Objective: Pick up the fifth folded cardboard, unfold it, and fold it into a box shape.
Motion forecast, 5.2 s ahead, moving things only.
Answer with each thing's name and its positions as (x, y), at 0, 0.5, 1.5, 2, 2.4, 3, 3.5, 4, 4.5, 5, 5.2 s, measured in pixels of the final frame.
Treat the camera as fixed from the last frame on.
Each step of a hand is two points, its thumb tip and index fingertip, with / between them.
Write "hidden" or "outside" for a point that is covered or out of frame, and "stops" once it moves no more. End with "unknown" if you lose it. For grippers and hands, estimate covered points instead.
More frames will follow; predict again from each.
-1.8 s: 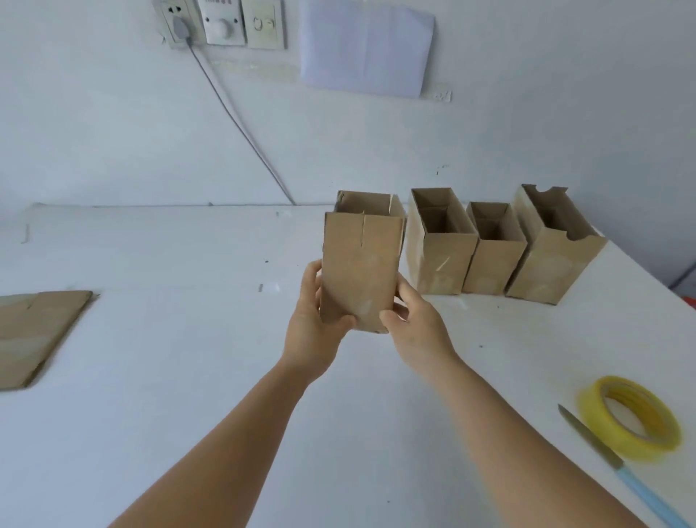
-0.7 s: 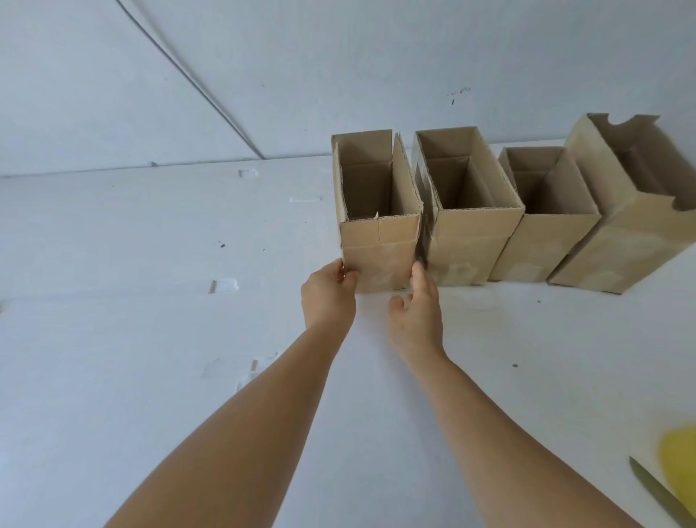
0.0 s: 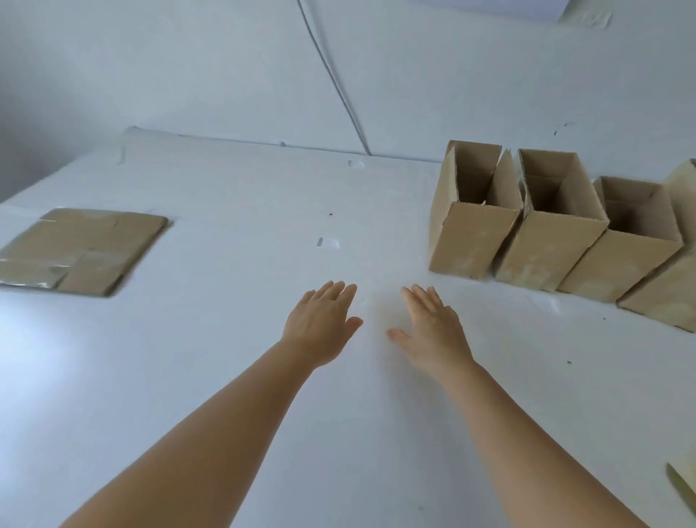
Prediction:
foldable cardboard box with tape marks: (78, 251) (78, 251) (78, 251) (86, 255) (90, 256) (139, 284) (264, 412) (481, 499) (578, 399) (605, 371) (620, 377)
left hand: (360, 309)/(354, 278) (84, 387)/(88, 335) outside outside/(2, 249) (1, 267)/(8, 245) (42, 291)/(63, 259) (147, 415)/(173, 363) (354, 481)/(367, 415) (502, 430)/(465, 369) (575, 341)/(484, 377) (617, 359)/(512, 380)
right hand: (391, 323)/(405, 284) (147, 396)/(179, 333) (35, 285)/(69, 251) (82, 272)/(127, 248) (85, 273)/(128, 254) (119, 329)/(170, 309) outside outside outside outside outside

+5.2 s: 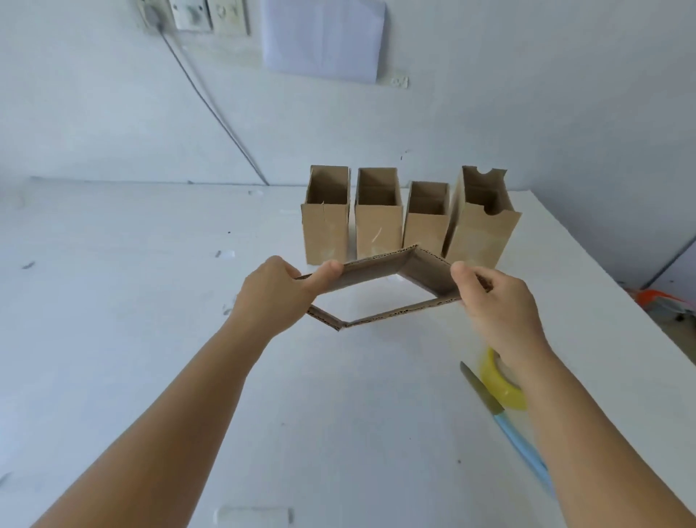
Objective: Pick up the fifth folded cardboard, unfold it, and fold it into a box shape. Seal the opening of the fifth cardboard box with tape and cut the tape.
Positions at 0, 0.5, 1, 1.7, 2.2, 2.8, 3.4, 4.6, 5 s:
foldable cardboard box with tape marks: (381, 287) (374, 303) (373, 311) (371, 314) (368, 319) (374, 326) (381, 327) (370, 329) (370, 329)
yellow tape roll: (506, 379) (506, 379) (506, 379) (506, 379) (506, 379) (506, 379) (518, 369) (411, 256) (400, 248)
left hand: (338, 259)/(299, 290) (304, 280)/(318, 270) (325, 289)/(331, 270) (321, 293)/(301, 245) (359, 316)/(341, 277) (407, 332)/(391, 278) (402, 330)/(401, 278) (388, 288)/(391, 259) (380, 276)/(368, 245)
right hand: (455, 261)/(456, 298) (454, 273)/(449, 319) (435, 288)/(426, 285) (406, 304)/(440, 243) (406, 300)/(400, 280) (412, 303)/(425, 276) (496, 393)/(499, 352) (401, 283)/(407, 249) (384, 278)/(389, 250)

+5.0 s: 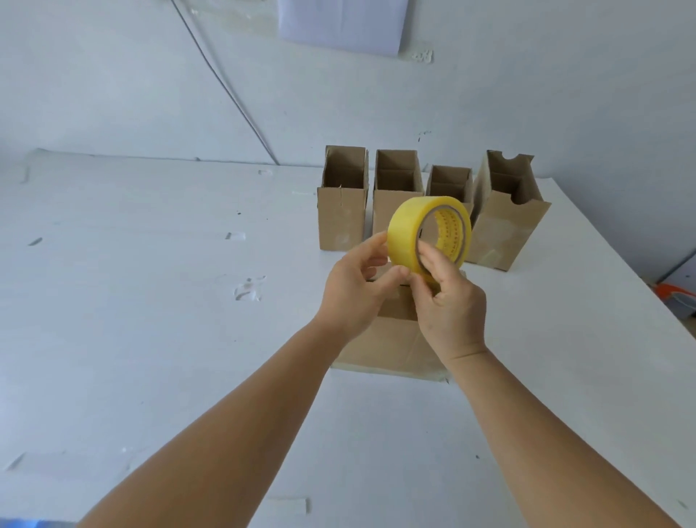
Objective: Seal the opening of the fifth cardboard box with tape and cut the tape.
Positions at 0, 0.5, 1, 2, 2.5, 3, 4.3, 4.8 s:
yellow tape roll: (430, 238) (430, 238) (428, 238) (429, 241) (427, 242) (422, 241) (401, 244) (405, 245)
left hand: (407, 267)/(395, 234) (407, 258)/(402, 264) (385, 269)/(395, 277) (368, 254)/(366, 257) (362, 260)/(358, 249) (374, 254)/(358, 247) (325, 256)/(331, 261) (306, 264)/(303, 260)
right hand: (411, 270)/(417, 240) (402, 270)/(410, 251) (400, 275)/(408, 260) (401, 280)/(407, 264) (400, 282)/(407, 269) (392, 279)/(404, 266) (421, 245)/(429, 229) (427, 242)/(434, 229)

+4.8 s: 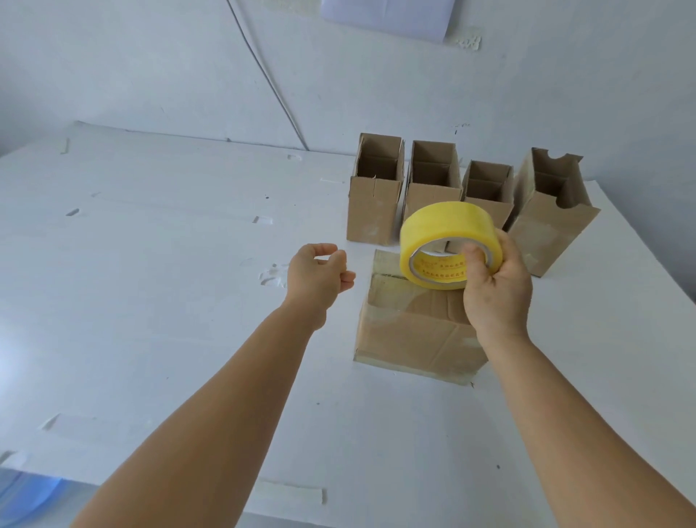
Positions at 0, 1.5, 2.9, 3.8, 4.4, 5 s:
yellow tape roll: (450, 245) (445, 254) (551, 314) (535, 319) (551, 329) (546, 345)
left hand: (338, 255)/(334, 250) (405, 307)/(383, 282) (433, 322)/(420, 241) (531, 310)/(516, 270) (509, 292)/(509, 270) (516, 305)/(527, 298)
right hand: (469, 242)/(476, 229) (465, 244)/(474, 234) (561, 301)/(536, 268) (527, 309)/(519, 273) (548, 290)/(542, 302) (536, 312)/(534, 321)

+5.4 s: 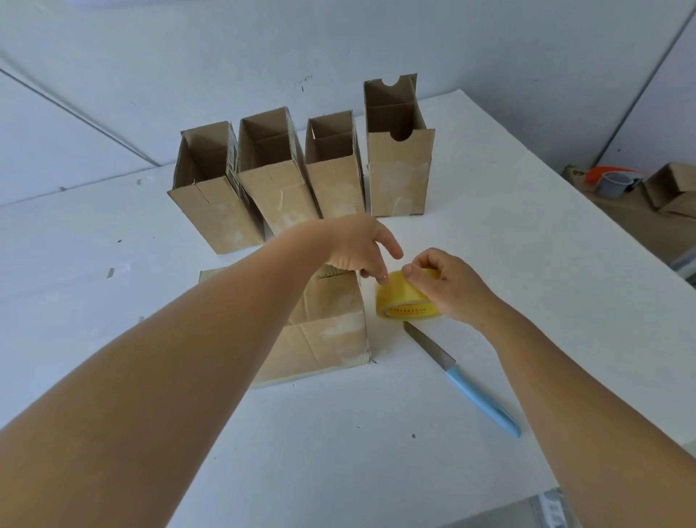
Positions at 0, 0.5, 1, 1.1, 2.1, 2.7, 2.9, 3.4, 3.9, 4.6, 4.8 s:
yellow tape roll: (408, 295) (395, 293) (396, 296) (397, 296) (400, 291) (395, 295) (398, 291) (435, 291) (451, 301) (459, 297) (452, 309)
knife with light blue handle: (460, 377) (458, 378) (451, 359) (453, 357) (411, 340) (441, 374) stops
left hand: (387, 280)/(402, 257) (386, 275)/(403, 245) (386, 272)/(403, 245) (388, 274)/(405, 245) (393, 269)/(400, 221) (395, 271)/(402, 222) (397, 268)/(402, 221) (394, 266)/(397, 218) (395, 265)/(403, 220) (374, 260)/(406, 220) (374, 262)/(407, 220)
right hand: (403, 265)/(410, 273) (415, 345)/(446, 315) (465, 354)/(452, 364) (458, 349)/(452, 360) (415, 334)/(376, 319) (382, 304)/(403, 280) (390, 288)/(400, 282) (441, 273)/(440, 279) (472, 286)/(451, 284) (444, 313)/(415, 266) (427, 314)/(426, 263)

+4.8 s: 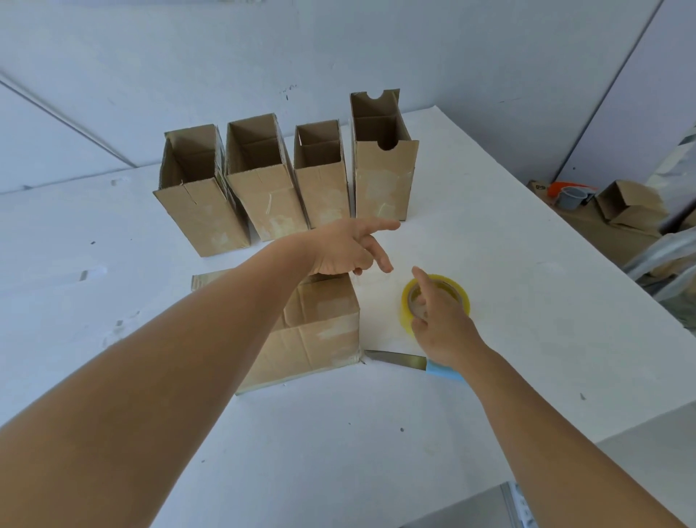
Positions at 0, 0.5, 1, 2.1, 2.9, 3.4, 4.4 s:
foldable cardboard box with tape marks: (285, 324) (285, 324) (278, 319) (285, 324) (280, 325) (237, 280) (41, 230)
left hand: (364, 262)/(394, 223) (358, 254)/(396, 223) (324, 276)/(317, 243) (232, 306)/(208, 277) (222, 303)/(220, 340) (99, 285)/(139, 265) (39, 296)/(9, 269)
right hand: (412, 313)/(411, 265) (369, 276)/(365, 282) (354, 290)/(362, 307) (333, 288)/(317, 280) (329, 281)/(343, 306) (303, 276)/(306, 228) (92, 271)/(92, 230)

